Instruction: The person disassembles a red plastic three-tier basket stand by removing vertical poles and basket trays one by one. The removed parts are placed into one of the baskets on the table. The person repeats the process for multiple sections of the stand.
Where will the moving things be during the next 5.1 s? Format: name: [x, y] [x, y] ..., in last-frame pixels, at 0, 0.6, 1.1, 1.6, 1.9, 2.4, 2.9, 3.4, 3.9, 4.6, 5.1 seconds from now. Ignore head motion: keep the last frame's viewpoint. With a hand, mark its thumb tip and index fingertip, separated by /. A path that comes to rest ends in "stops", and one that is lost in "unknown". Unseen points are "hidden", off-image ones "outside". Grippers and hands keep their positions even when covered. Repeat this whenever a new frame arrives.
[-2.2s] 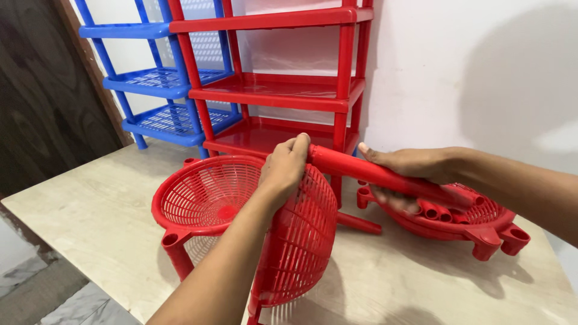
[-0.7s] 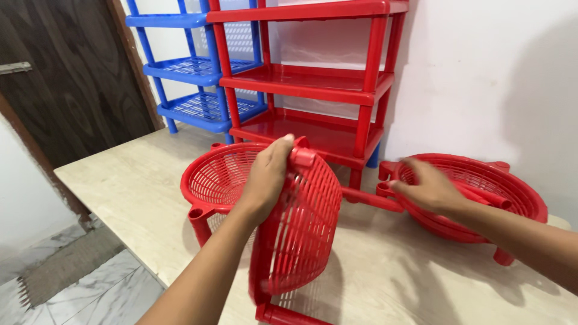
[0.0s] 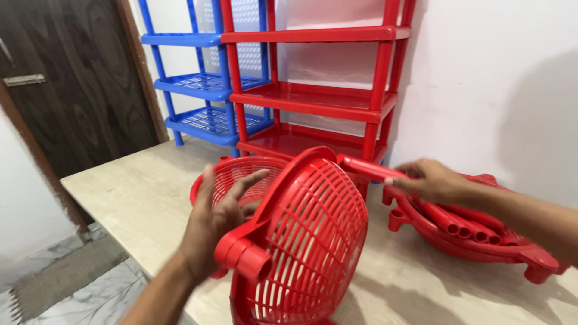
red perforated basket tray: [303, 239] [305, 236] [308, 244] [305, 229] [310, 230] [311, 252] [311, 246] [307, 248] [309, 241] [300, 243] [303, 245]
red plastic pole: [388, 175] [390, 175] [387, 180] [381, 196] [400, 215] [425, 197] [418, 192] [411, 185] [426, 192] [422, 196] [413, 206]
red plastic pole: [349, 279] [372, 243] [370, 251] [367, 232] [365, 222] [382, 269] [385, 280] [382, 277] [388, 282] stops
left hand: [217, 167]/[277, 170] [329, 132]/[328, 150] [326, 140]/[326, 157] [321, 141]/[323, 162] [331, 150]/[329, 165] [351, 137]/[338, 164] [345, 138]/[348, 160] [341, 139]/[345, 162] [340, 139]/[341, 161] [331, 139]/[334, 163] [336, 141]/[333, 168]
right hand: [388, 183]/[392, 179] [373, 185]/[382, 179] [364, 182]/[385, 200] [353, 200]/[368, 204] [360, 208]/[378, 225] [378, 160]/[399, 199] [368, 169]/[403, 196] [370, 180]/[401, 193] [397, 169]/[404, 204] [405, 176]/[402, 196] [411, 222]/[415, 214]

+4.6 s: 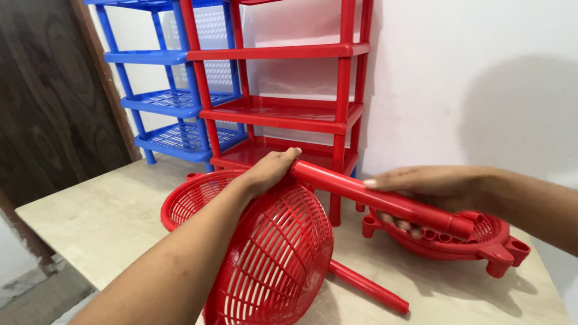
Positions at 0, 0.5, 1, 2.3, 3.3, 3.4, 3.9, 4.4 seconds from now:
red perforated basket tray: [273, 255] [276, 257] [278, 259] [270, 269] [278, 243] [279, 246] [283, 247] [281, 239]
red plastic pole: [384, 200] [376, 210] [379, 208] [406, 223] hidden hidden hidden hidden
red plastic pole: [359, 283] [360, 285] [360, 278] [370, 279] [372, 170] [375, 182] [376, 188] [368, 190]
left hand: [298, 149]/[303, 172] [303, 151]/[302, 176] [306, 152]/[306, 175] [279, 167]/[284, 197] [293, 141]/[289, 143] [292, 152]/[291, 145] [302, 157]/[285, 181] [296, 156]/[284, 185]
right hand: [366, 182]/[366, 201] [374, 227]/[380, 217] [389, 234]/[389, 194] [400, 227]/[404, 208] [354, 176]/[361, 162] [356, 187]/[365, 182] [355, 187]/[362, 197] [343, 193]/[359, 199]

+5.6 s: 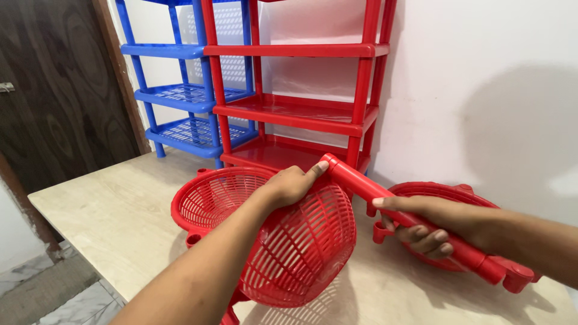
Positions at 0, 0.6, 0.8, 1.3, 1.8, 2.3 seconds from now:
red perforated basket tray: [298, 242] [286, 241] [281, 239] [279, 240] [281, 247] [301, 248]
red plastic pole: [411, 219] [383, 211] [391, 229] [384, 252] [368, 242] [409, 252]
left hand: [327, 161]/[304, 190] [318, 163]/[296, 188] [316, 166]/[291, 196] [315, 180]/[285, 213] [312, 187]/[289, 219] [314, 182]/[292, 219]
right hand: [381, 203]/[406, 225] [371, 219]/[384, 212] [373, 228]/[378, 232] [370, 263]/[401, 274] [372, 272]/[374, 260] [425, 261]/[411, 273]

